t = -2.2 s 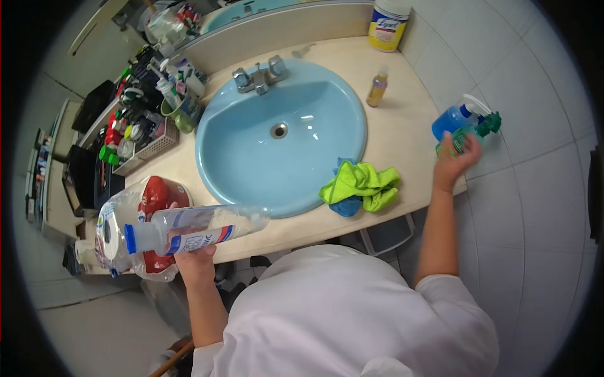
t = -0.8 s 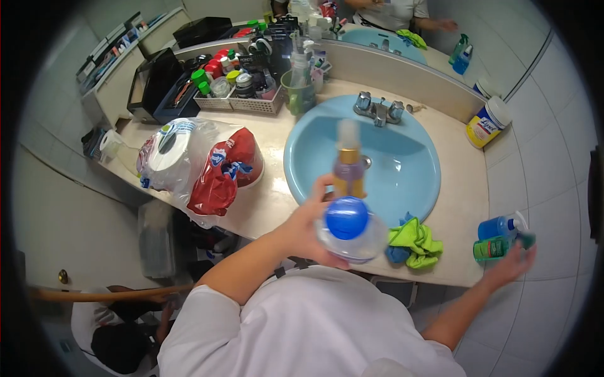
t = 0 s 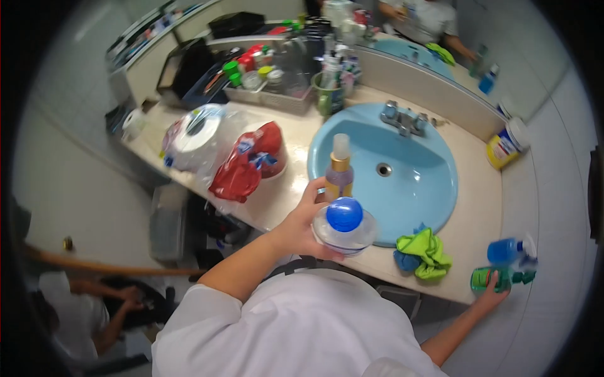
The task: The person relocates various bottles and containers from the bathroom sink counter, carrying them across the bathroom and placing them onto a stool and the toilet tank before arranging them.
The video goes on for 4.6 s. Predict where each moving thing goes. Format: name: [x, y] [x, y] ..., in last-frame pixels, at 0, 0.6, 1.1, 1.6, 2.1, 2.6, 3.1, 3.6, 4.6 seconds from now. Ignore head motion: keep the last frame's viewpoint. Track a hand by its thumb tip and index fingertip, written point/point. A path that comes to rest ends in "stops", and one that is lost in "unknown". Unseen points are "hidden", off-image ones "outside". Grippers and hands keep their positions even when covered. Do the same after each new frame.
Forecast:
clear alcohol bottle with blue cap: [343, 229] [322, 285] [304, 369] outside outside outside outside outside outside
small spray bottle with gold collar: [340, 172] [356, 255] [346, 376] outside outside outside outside outside outside
green trigger spray bottle: [496, 279] [337, 369] outside outside [177, 352] [159, 356] outside outside outside
left hand: [337, 258]/[335, 179] [298, 292]/[341, 265] [283, 376]/[332, 362] outside outside outside outside outside outside
right hand: [498, 270]/[506, 273] [336, 363]/[348, 371] outside outside [178, 355]/[174, 357] [161, 358]/[156, 358] outside outside outside

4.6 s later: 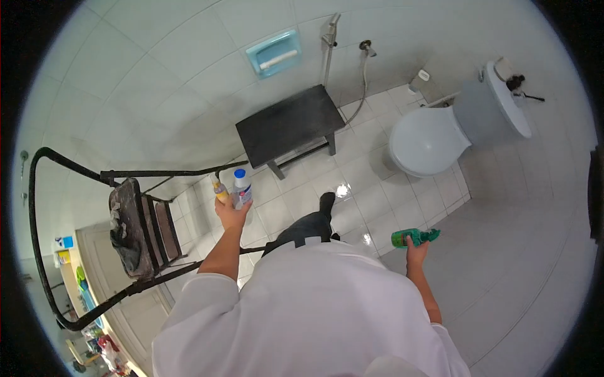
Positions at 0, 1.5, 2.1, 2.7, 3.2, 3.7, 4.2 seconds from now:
clear alcohol bottle with blue cap: [243, 191] [281, 156] [244, 172] [327, 114] [484, 120] [529, 131] [544, 154]
small spray bottle with gold collar: [221, 191] [263, 154] [222, 166] [307, 94] [479, 91] [525, 86] [539, 111]
green trigger spray bottle: [412, 238] [416, 157] [313, 86] stops
left hand: [250, 200]/[234, 193] [292, 164]/[271, 158] [250, 179]/[235, 165] [333, 128]/[318, 108] [470, 127]/[472, 107] [509, 99]/[513, 84] [529, 118]/[532, 107]
right hand: [407, 233]/[423, 231] [412, 158]/[418, 148] [310, 88]/[317, 77] [354, 108]/[348, 90] [482, 128]/[485, 114] [529, 129]/[536, 132] [544, 151]/[550, 159]

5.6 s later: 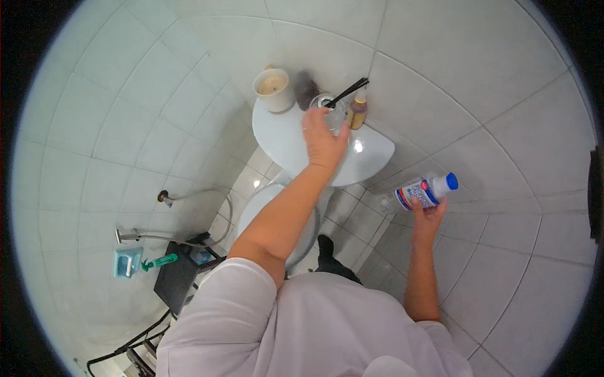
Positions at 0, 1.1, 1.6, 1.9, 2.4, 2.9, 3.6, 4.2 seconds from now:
clear alcohol bottle with blue cap: [418, 193] [410, 197] [419, 182] [397, 125] [386, 117] [378, 111] stops
white candle cup: [274, 90] [274, 90] [274, 90] [274, 90] [274, 90] [265, 96] [264, 110] [273, 94]
dark brown bottle: [306, 90] [306, 90] [306, 90] [306, 90] [306, 90] [306, 90] [268, 80] [263, 76]
left hand: [345, 122]/[324, 102] [370, 111]/[354, 95] [367, 113]/[358, 97] [356, 110]/[351, 96] [270, 97]/[255, 81] [269, 107]/[259, 100] [275, 126]/[267, 117] [287, 110]/[280, 100]
right hand: [414, 195]/[437, 184] [408, 200]/[430, 187] [412, 186]/[439, 173] [386, 125]/[420, 115] [374, 130]/[411, 120] [305, 120]/[306, 97] [265, 72]/[258, 65] [326, 135]/[321, 119]

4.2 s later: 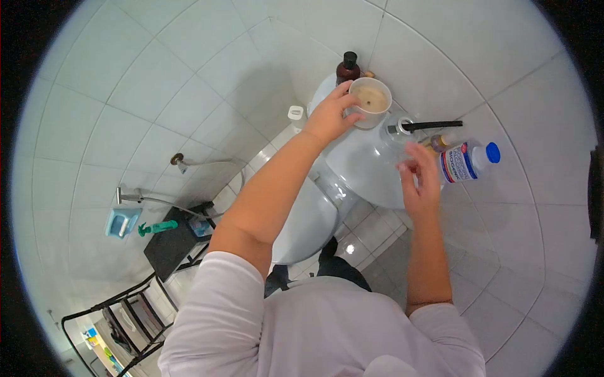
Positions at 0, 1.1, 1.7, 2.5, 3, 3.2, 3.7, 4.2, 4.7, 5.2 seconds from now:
clear alcohol bottle with blue cap: [459, 163] [459, 163] [459, 163] [459, 163] [459, 163] [459, 163] [459, 163] [459, 163] [455, 155] [451, 150]
white candle cup: [369, 102] [404, 104] [404, 104] [404, 104] [404, 104] [404, 104] [371, 102] [362, 95] [358, 90] [358, 90]
dark brown bottle: [347, 70] [336, 78] [364, 111] [412, 106] [404, 110] [403, 111] [400, 110] [400, 110] [400, 110] [404, 115]
glass reed diffuser with black sticks: [398, 133] [398, 133] [398, 131] [394, 148] [391, 146] [391, 146] [387, 143] [380, 141] [382, 146] [382, 146]
left hand: [362, 116]/[358, 102] [337, 70]/[332, 55] [366, 103]/[368, 86] [419, 106]/[424, 92] [412, 113]/[416, 98] [411, 114]/[415, 96] [364, 119]/[359, 102] [360, 112]/[352, 91] [403, 113]/[398, 89] [412, 111]/[416, 98]
right hand: [405, 164]/[407, 147] [384, 144]/[394, 126] [397, 150]/[399, 129] [394, 174]/[396, 154] [402, 168]/[428, 152] [399, 166]/[421, 147] [377, 159]/[408, 141] [379, 165]/[410, 148] [424, 164]/[442, 162] [421, 161]/[438, 155]

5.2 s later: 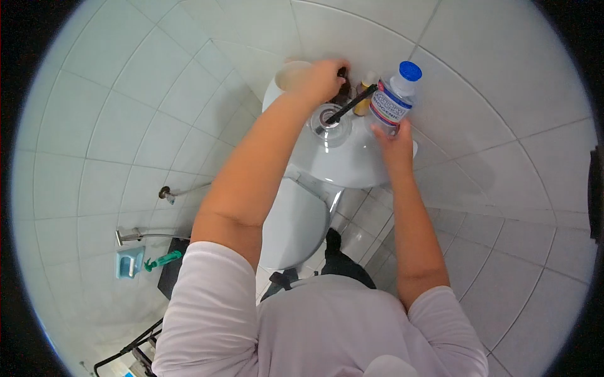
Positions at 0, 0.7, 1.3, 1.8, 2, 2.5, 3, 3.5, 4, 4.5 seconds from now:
clear alcohol bottle with blue cap: [392, 102] [390, 101] [390, 99] [399, 99] [316, 191] [182, 335] outside outside outside outside
small spray bottle with gold collar: [364, 96] [355, 96] [356, 95] [369, 80] hidden hidden hidden hidden hidden hidden
dark brown bottle: [342, 87] [328, 91] [328, 91] [328, 91] [328, 91] hidden hidden hidden hidden hidden
left hand: [343, 79]/[345, 65] [358, 80]/[364, 67] [355, 85]/[360, 65] [244, 269]/[237, 256] [260, 336]/[255, 329] [224, 360]/[220, 354] outside outside outside outside
right hand: [373, 126]/[391, 114] [371, 124]/[399, 115] [370, 126]/[399, 112] [382, 119]/[386, 110] [309, 206]/[314, 186] [199, 330]/[189, 322] [179, 354]/[169, 356] [190, 368]/[189, 369] outside outside

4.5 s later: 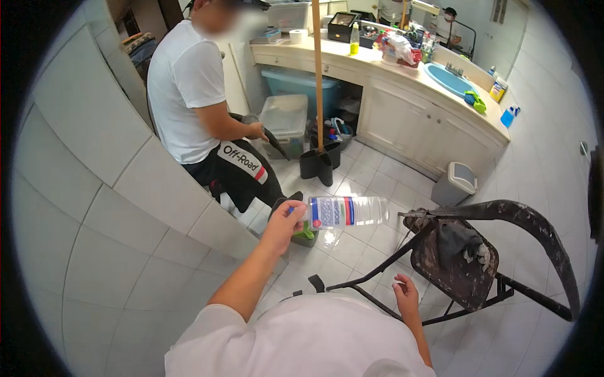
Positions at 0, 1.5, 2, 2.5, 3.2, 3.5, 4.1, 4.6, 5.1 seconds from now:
clear alcohol bottle with blue cap: [342, 212] [349, 258] [357, 267] [366, 266] [349, 250] [368, 296] outside outside hidden
left hand: [302, 205]/[303, 204] [311, 239]/[314, 234] [323, 246]/[325, 240] [334, 242]/[335, 238] [344, 250]/[329, 227] [354, 301]/[378, 266] outside outside outside
right hand: [394, 284]/[398, 273] [387, 266]/[388, 255] [391, 277]/[393, 268] [397, 279]/[400, 270] [367, 284]/[382, 272] [356, 326]/[381, 319] outside unknown

